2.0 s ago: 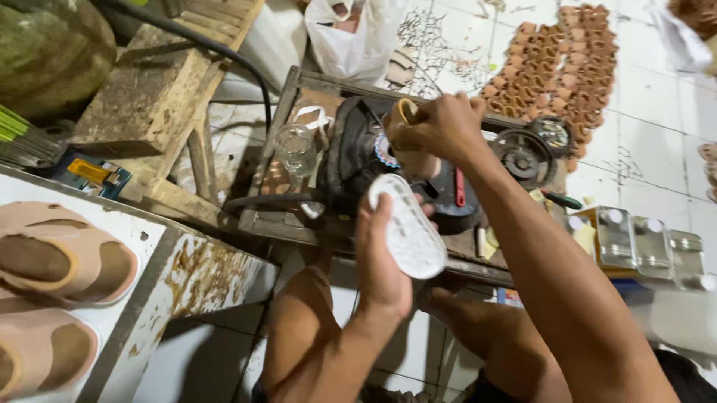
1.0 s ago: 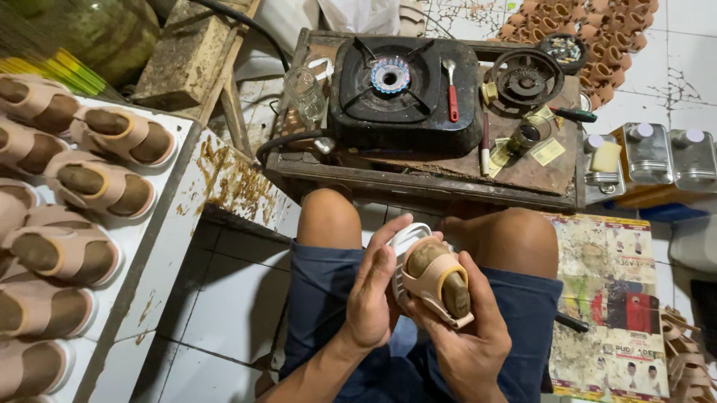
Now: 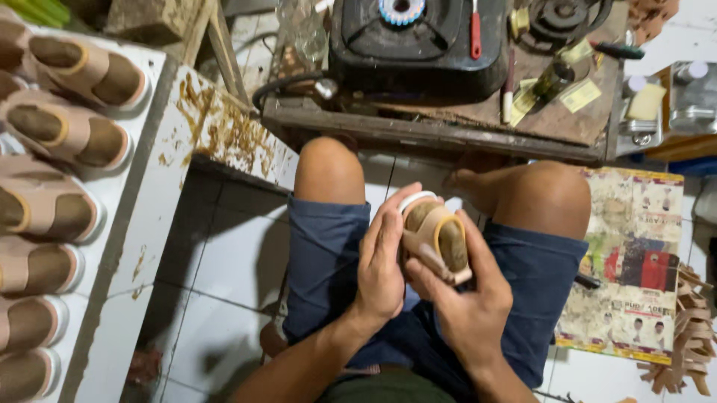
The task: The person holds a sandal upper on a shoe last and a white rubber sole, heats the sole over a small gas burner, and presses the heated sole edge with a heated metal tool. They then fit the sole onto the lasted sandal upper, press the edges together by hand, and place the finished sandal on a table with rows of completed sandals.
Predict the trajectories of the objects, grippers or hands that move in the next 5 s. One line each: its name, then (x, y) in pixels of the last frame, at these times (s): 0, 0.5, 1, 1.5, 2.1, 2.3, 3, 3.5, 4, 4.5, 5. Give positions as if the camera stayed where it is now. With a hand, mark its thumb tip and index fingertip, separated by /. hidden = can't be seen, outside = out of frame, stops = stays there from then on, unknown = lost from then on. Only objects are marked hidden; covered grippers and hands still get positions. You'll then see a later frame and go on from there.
pink sandal upper on a shoe last: (435, 240) (438, 285) (430, 298) (430, 296) (433, 298) (435, 303) (443, 309) (473, 343) (440, 387) (422, 376) (420, 374)
white rubber sole: (414, 208) (424, 243) (417, 252) (416, 251) (418, 256) (418, 260) (412, 282) (460, 306) (442, 341) (426, 328) (423, 335)
left hand: (389, 215)/(417, 191) (389, 254)/(426, 226) (379, 263)/(417, 236) (379, 263)/(418, 236) (381, 264)/(421, 243) (385, 274)/(421, 248) (367, 251)/(400, 224) (410, 356)/(444, 304) (413, 342)/(446, 331) (397, 334)/(420, 338) (409, 382)/(420, 344)
right hand: (415, 269)/(462, 221) (406, 305)/(470, 264) (395, 315)/(459, 274) (394, 315)/(456, 271) (399, 316)/(461, 274) (403, 319)/(461, 275) (418, 333)/(457, 279) (490, 366)/(523, 297) (455, 397)/(463, 351) (431, 376)/(444, 337) (420, 377)/(457, 320)

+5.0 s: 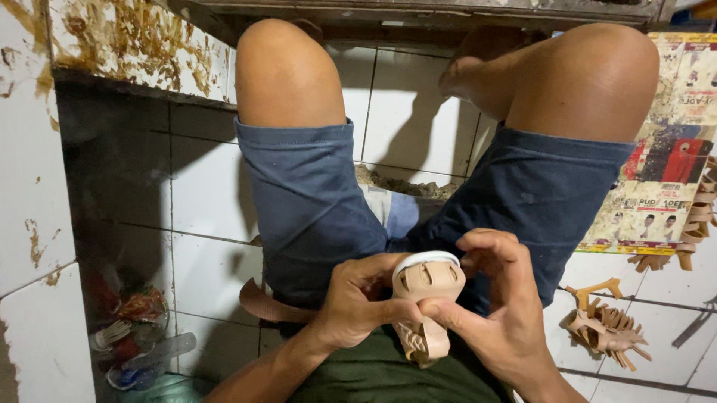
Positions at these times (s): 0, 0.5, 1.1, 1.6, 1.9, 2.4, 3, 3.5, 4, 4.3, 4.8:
pink sandal upper on a shoe last: (426, 302) (402, 259) (457, 35) (472, 27) (458, 104) (398, 216) (409, 236) (461, 269) (428, 193) (424, 187) (422, 184)
white rubber sole: (427, 260) (437, 238) (456, 69) (456, 59) (445, 150) (437, 195) (439, 202) (476, 211) (464, 188) (459, 183) (456, 178)
dark metal cobbler's hammer: (616, 180) (616, 180) (616, 180) (616, 180) (616, 180) (616, 180) (616, 180) (616, 180) (603, 178) (592, 147) (575, 185)
left hand: (413, 313)/(423, 268) (388, 243)/(409, 172) (470, 103)/outside (499, 66)/outside (463, 156)/(475, 87) (371, 181)/(409, 126) (418, 248)/(428, 186) (498, 281)/(472, 227) (412, 177)/(435, 123) (408, 166)/(442, 123) (411, 157)/(448, 125)
right hand: (426, 306)/(467, 239) (424, 322)/(403, 244) (497, 103)/(555, 26) (510, 88)/(543, 26) (507, 146)/(441, 170) (439, 261)/(459, 174) (459, 227)/(461, 181) (547, 157)/(585, 108) (577, 165)/(582, 127) (524, 156)/(486, 140) (495, 201)/(472, 180)

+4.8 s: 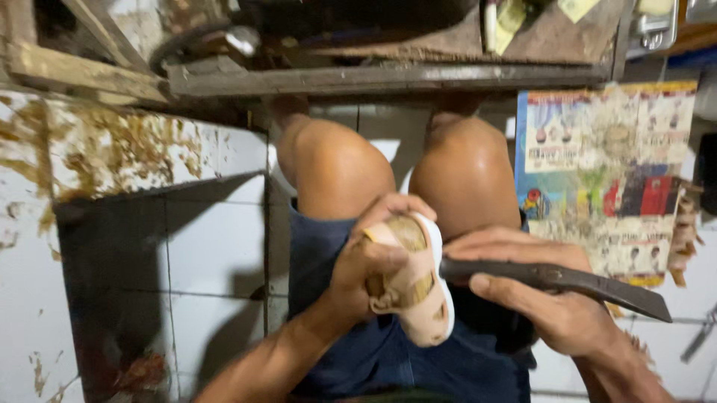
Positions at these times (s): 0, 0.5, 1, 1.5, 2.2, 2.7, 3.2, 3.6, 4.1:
pink sandal upper on a shoe last: (409, 278) (413, 278) (408, 268) (432, 300) (429, 289) (438, 305) (413, 302) (413, 292) (419, 284)
white rubber sole: (440, 271) (444, 274) (441, 260) (457, 261) (440, 265) (438, 280) (452, 293) (451, 281) (456, 270)
dark metal cobbler's hammer: (549, 278) (572, 315) (589, 373) outside (595, 279) (567, 254) (564, 242) (561, 287) (564, 318)
left hand: (395, 256)/(428, 215) (389, 254)/(424, 209) (376, 234)/(407, 195) (362, 249)/(410, 229) (447, 323)/(433, 276) (453, 337)/(440, 281) (421, 278)/(432, 259) (413, 247)/(432, 247) (416, 242)/(436, 240)
right hand: (480, 284)/(457, 262) (493, 316)/(467, 293) (497, 335)/(469, 305) (574, 322)/(528, 276) (501, 296)/(469, 274) (502, 299)/(468, 281) (503, 286)/(471, 263) (492, 306)/(471, 283) (496, 326)/(474, 299)

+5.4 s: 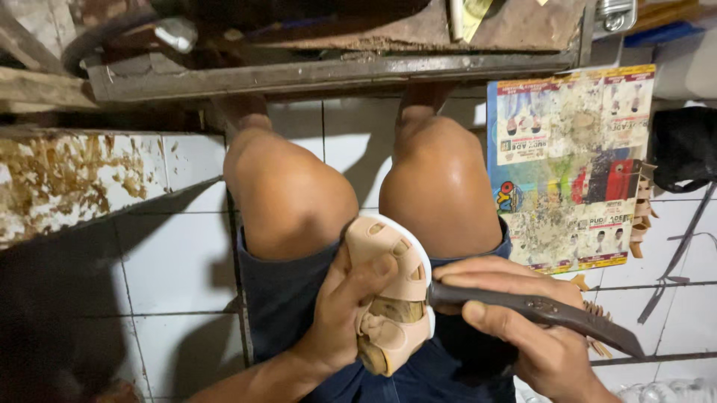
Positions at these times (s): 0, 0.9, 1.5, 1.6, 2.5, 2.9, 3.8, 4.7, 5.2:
pink sandal upper on a shoe last: (387, 293) (398, 296) (417, 291) (420, 295) (442, 332) (349, 262) (464, 295) outside (477, 398)
white rubber sole: (425, 266) (426, 257) (424, 263) (426, 267) (453, 310) (409, 253) (545, 272) outside (558, 376)
dark metal cobbler's hammer: (536, 310) (559, 271) (571, 250) (576, 258) (582, 261) (617, 384) outside outside outside
left hand: (383, 261)/(390, 237) (423, 302)/(412, 265) (443, 323)/(424, 281) (444, 326)/(425, 283) (454, 361)/(438, 300) (319, 305)/(307, 169) (497, 338)/(401, 165) outside outside/(459, 304)
right hand: (471, 310)/(447, 280) (495, 299)/(460, 274) (505, 294)/(467, 272) (503, 298)/(467, 277) (530, 295)/(478, 276) (564, 330)/(485, 281) outside/(592, 341) outside outside/(524, 378)

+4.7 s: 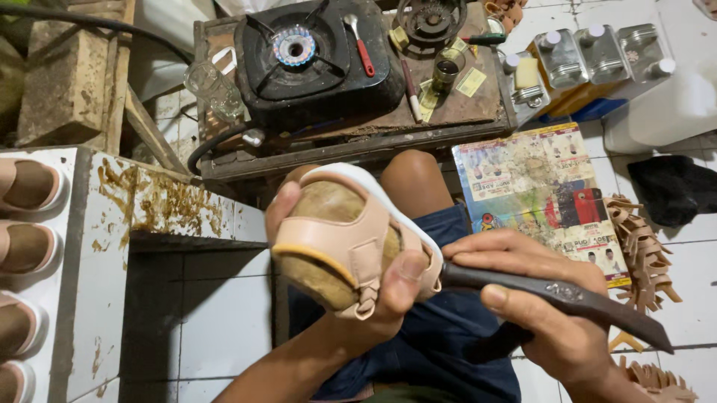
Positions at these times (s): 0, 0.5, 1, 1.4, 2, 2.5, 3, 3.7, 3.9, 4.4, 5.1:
pink sandal upper on a shoe last: (353, 244) (395, 235) (377, 257) (374, 253) (376, 255) (376, 257) (381, 255) (411, 264) (417, 265) (434, 287) (439, 303)
white rubber sole: (390, 209) (430, 216) (399, 249) (395, 244) (396, 243) (397, 246) (399, 238) (405, 237) (410, 235) (433, 256) (437, 274)
dark metal cobbler's hammer: (556, 296) (540, 272) (478, 265) (461, 241) (464, 240) (466, 242) (464, 232) (512, 241) (514, 228) stops
left hand: (404, 255)/(283, 197) (423, 271)/(375, 183) (365, 242)/(372, 213) (367, 241)/(379, 218) (384, 245)/(389, 218) (376, 247)/(386, 219) (400, 273)/(398, 238) (435, 301)/(419, 230) (442, 300)/(421, 228) (451, 332)/(443, 242) (420, 312)/(415, 217)
right hand: (492, 294)/(461, 257) (487, 302)/(456, 275) (440, 284)/(427, 272) (433, 269)/(416, 261) (432, 266)/(418, 258) (444, 265)/(426, 258) (433, 259)/(419, 255) (504, 238)/(513, 220) (480, 246)/(489, 201) (435, 336)/(463, 233) (434, 353)/(450, 267)

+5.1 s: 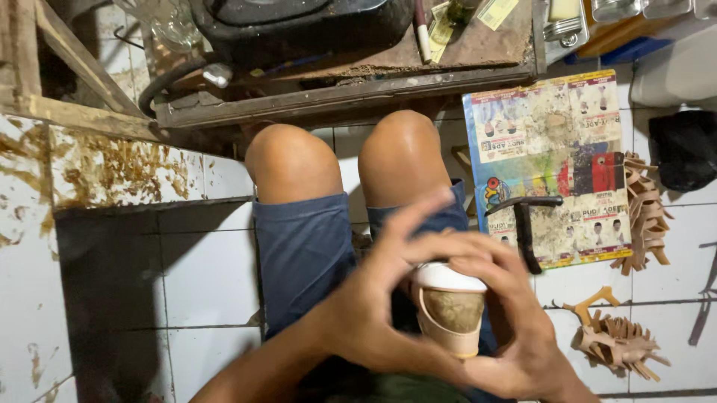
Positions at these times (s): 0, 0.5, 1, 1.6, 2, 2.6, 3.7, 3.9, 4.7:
pink sandal upper on a shoe last: (450, 316) (465, 157) (464, 176) (475, 189) (414, 325) (368, 264) (372, 225) (364, 223) (363, 215)
white rubber sole: (450, 278) (468, 198) (466, 209) (472, 211) (461, 330) (401, 242) (404, 212) (396, 208) (391, 194)
dark metal cobbler's hammer: (522, 210) (522, 210) (522, 210) (522, 210) (522, 210) (522, 210) (534, 253) (497, 247) (488, 229)
left hand: (433, 353)/(428, 206) (473, 211)/(487, 158) (463, 229)/(474, 168) (465, 243)/(470, 184) (405, 318)/(466, 238) (365, 268)/(319, 196) (368, 225)/(332, 170) (362, 226)/(325, 168) (353, 219)/(326, 164)
right hand: (435, 356)/(463, 262) (488, 214)/(522, 119) (475, 204)/(472, 154) (475, 221)/(474, 165) (471, 278)/(449, 219) (433, 271)/(397, 234) (510, 256)/(477, 244) (455, 264)/(432, 250) (435, 241)/(423, 228)

